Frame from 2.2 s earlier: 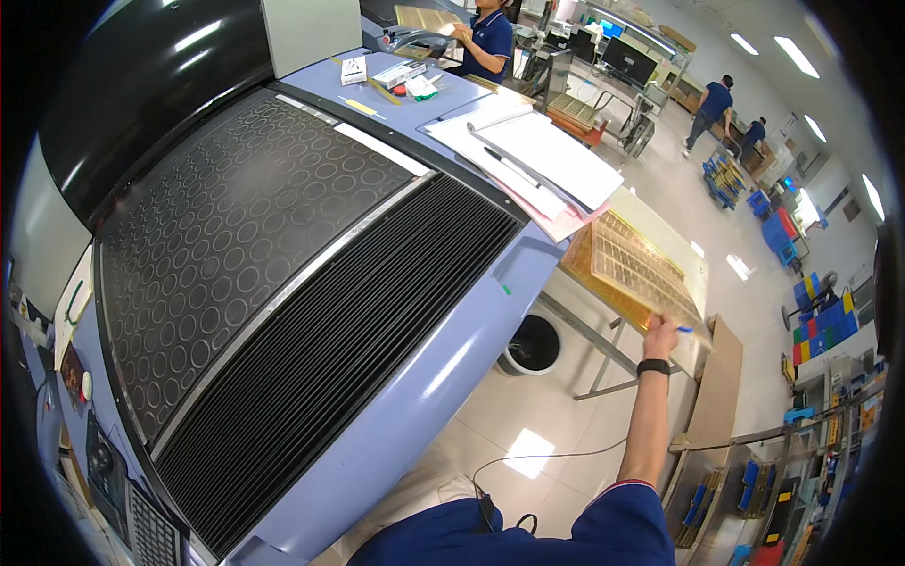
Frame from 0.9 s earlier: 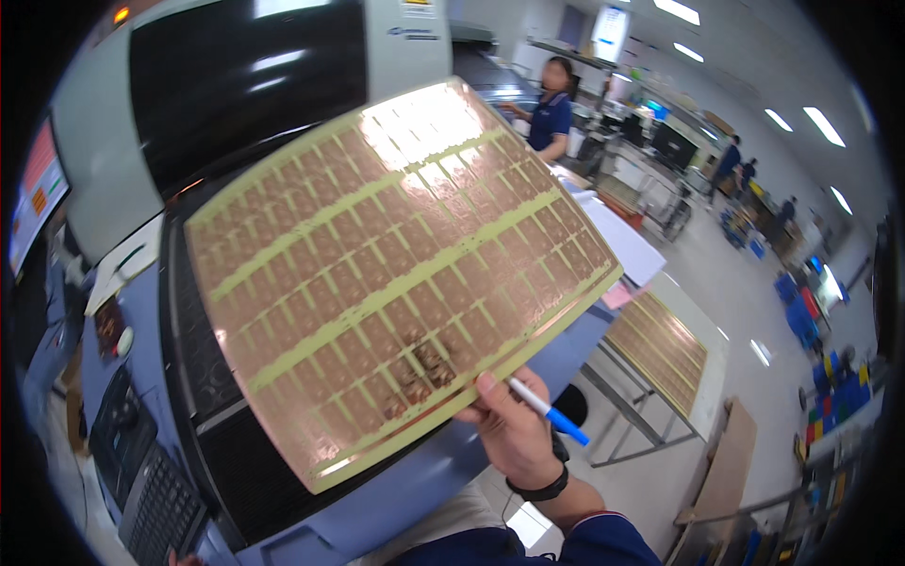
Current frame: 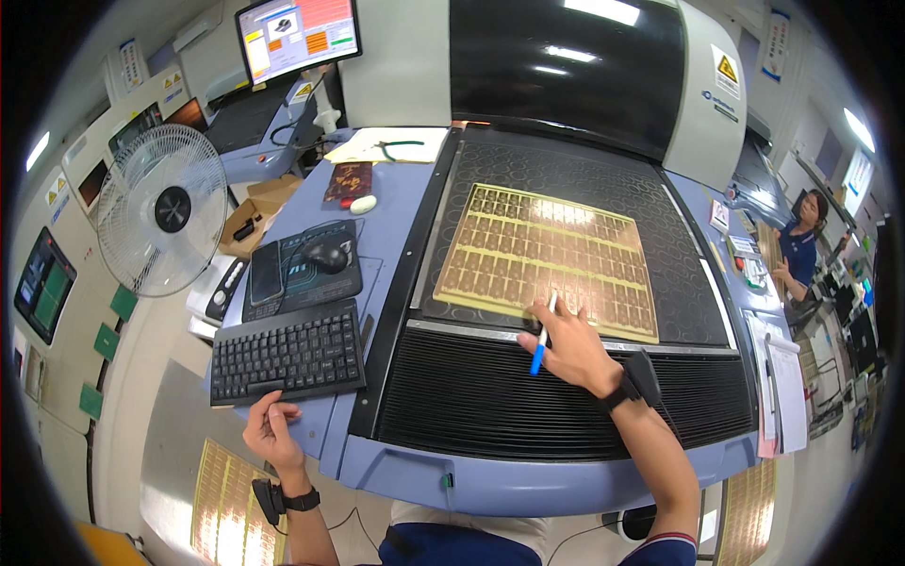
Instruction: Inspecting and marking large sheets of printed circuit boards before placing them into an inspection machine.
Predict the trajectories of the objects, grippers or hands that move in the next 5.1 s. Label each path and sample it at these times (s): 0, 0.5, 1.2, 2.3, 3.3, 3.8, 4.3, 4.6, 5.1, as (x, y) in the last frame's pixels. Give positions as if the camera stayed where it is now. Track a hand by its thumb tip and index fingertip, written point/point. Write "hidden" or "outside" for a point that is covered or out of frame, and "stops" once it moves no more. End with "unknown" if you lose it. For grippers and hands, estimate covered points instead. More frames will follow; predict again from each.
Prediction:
copper circuit board panel: (549, 259) (540, 267) (543, 200) stops
white marker with blue cap: (544, 333) (531, 356) (542, 379) (518, 406) (531, 397) (525, 399) stops
left hand: (270, 405)/(276, 392) (258, 397)/(254, 386) (511, 370)/(521, 352) (482, 396)/(497, 380) (475, 372)/(476, 355) (482, 380)/(481, 375) (480, 379)/(478, 372) (481, 372)/(479, 365) (487, 377)/(485, 369)
right hand: (521, 339)/(533, 308) (504, 370)/(520, 328) (523, 373)/(525, 359) (504, 401)/(506, 393) (513, 390)/(513, 378) (511, 392)/(512, 382) (509, 392)/(511, 382) (508, 386)/(507, 373) (508, 389)/(509, 380)

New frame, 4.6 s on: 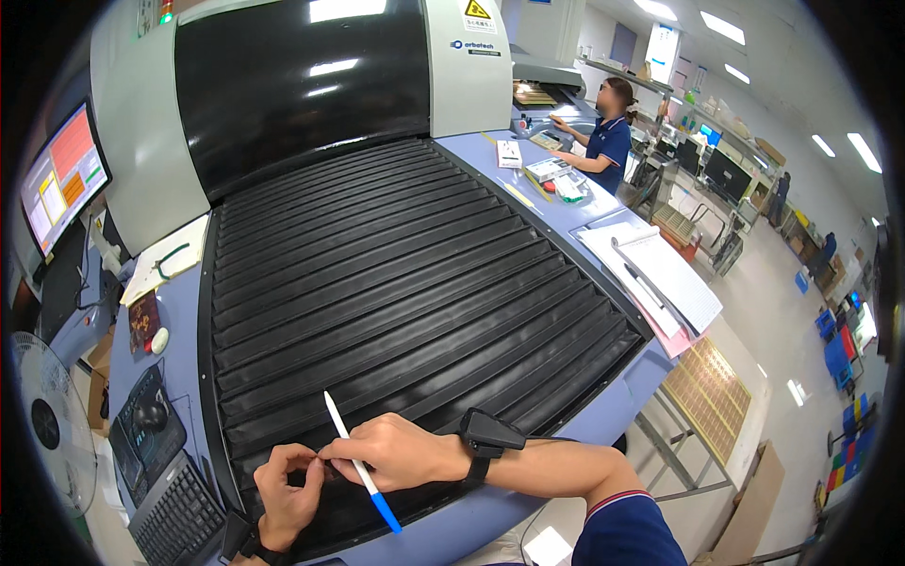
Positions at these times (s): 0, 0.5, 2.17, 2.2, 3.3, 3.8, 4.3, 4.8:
white marker with blue cap: (359, 464) (361, 463) (357, 469) (357, 468) (358, 466) (357, 467) (358, 464) (375, 392)
left hand: (317, 459)/(310, 455) (325, 460)/(317, 455) (320, 467)/(313, 461) (320, 467)/(313, 461) (322, 464)/(313, 459) (323, 465)/(314, 459) (321, 463)/(310, 456) (244, 421)/(220, 398)
right hand: (340, 465)/(331, 455) (345, 466)/(340, 458) (338, 474)/(344, 465) (338, 474)/(345, 466) (340, 470)/(349, 462) (340, 472)/(348, 463) (340, 469)/(345, 461) (354, 391)/(351, 377)

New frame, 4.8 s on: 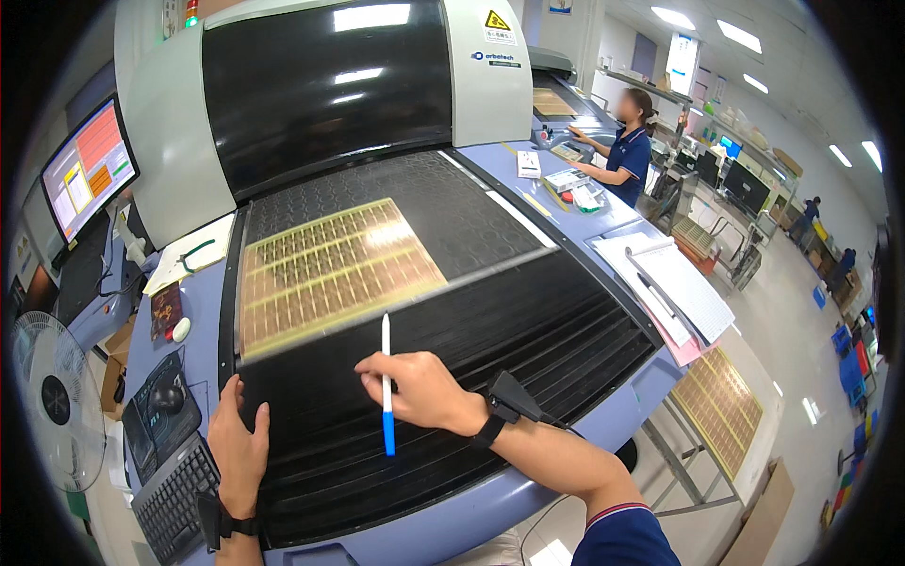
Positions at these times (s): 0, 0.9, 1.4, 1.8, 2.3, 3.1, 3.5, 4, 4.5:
copper circuit board panel: (334, 269) (348, 305) (347, 273) (324, 317) (329, 321) (327, 322) (317, 315) (317, 315) hidden
white marker with blue cap: (387, 385) (395, 364) (445, 374) (418, 404) (410, 376) (389, 400) (392, 416) (396, 436) (397, 440)
left hand: (259, 408)/(237, 384) (249, 399)/(229, 378) (328, 453)/(316, 428) (307, 412)/(296, 394) (310, 415)/(294, 396) (189, 538)/(177, 531) (333, 443)/(324, 428) (358, 439)/(351, 428) (360, 447)/(354, 437)
right hand: (367, 382)/(365, 369) (374, 385)/(384, 356) (381, 344)/(372, 332) (387, 415)/(370, 399) (391, 389)/(389, 360) (373, 412)/(378, 377) (375, 424)/(361, 400) (383, 446)/(361, 428) (382, 447)/(365, 435)

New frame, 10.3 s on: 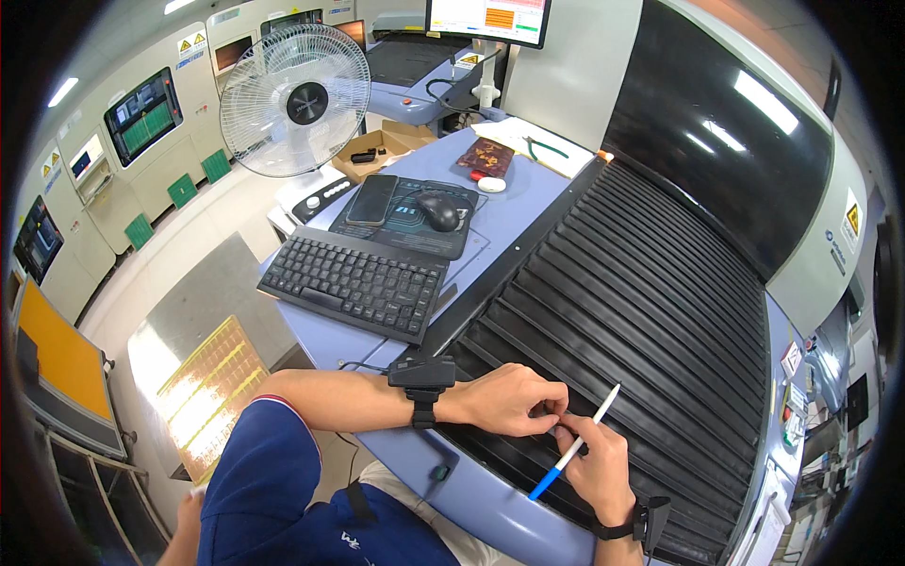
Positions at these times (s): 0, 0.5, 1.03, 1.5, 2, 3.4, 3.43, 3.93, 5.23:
copper circuit board panel: hidden hidden hidden hidden hidden (623, 319) (624, 314) (462, 343) (444, 355)
white marker with blue cap: (577, 443) (578, 443) (577, 445) (576, 446) (578, 444) (656, 406) (654, 404) (611, 550) (583, 541)
left hand: (553, 421)/(556, 409) (555, 422)/(558, 411) (557, 420)/(558, 410) (555, 420)/(556, 409) (554, 419)/(556, 409) (533, 310)/(530, 280) (534, 293)/(531, 272) (422, 444)/(413, 374) (311, 391)/(309, 330)
right hand: (558, 433)/(565, 420) (558, 434)/(565, 420) (559, 434)/(566, 420) (558, 435)/(565, 421) (559, 435)/(566, 421) (644, 399)/(663, 381) (639, 401)/(662, 379) (586, 560)/(627, 498) (567, 506)/(568, 509)

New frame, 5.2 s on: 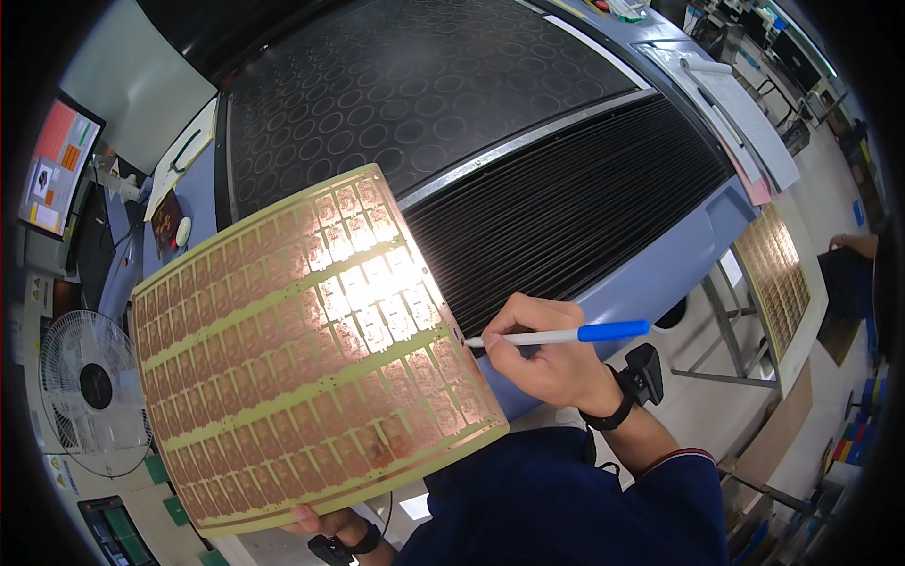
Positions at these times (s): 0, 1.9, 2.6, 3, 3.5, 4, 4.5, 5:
white marker with blue cap: (559, 337) (745, 330) (752, 345) (763, 325) (817, 386) (843, 425) (694, 361) (754, 339)
copper circuit board panel: (775, 276) (775, 276) (775, 276) (773, 270) (810, 298) (863, 171) outside (577, 77)
left hand: (294, 508)/(251, 480) (309, 517)/(309, 506) (237, 475)/(244, 463) (234, 450)/(241, 441) (233, 440)/(238, 428) (245, 447)/(249, 434) (248, 447)/(252, 433) (268, 453)/(268, 439)
right hand: (496, 335)/(501, 337) (733, 294)/(721, 296) (747, 318)/(739, 316) (753, 306)/(749, 306) (812, 363)/(815, 360) (855, 346)/(856, 334) (664, 262)/(645, 257) (729, 284)/(732, 251)

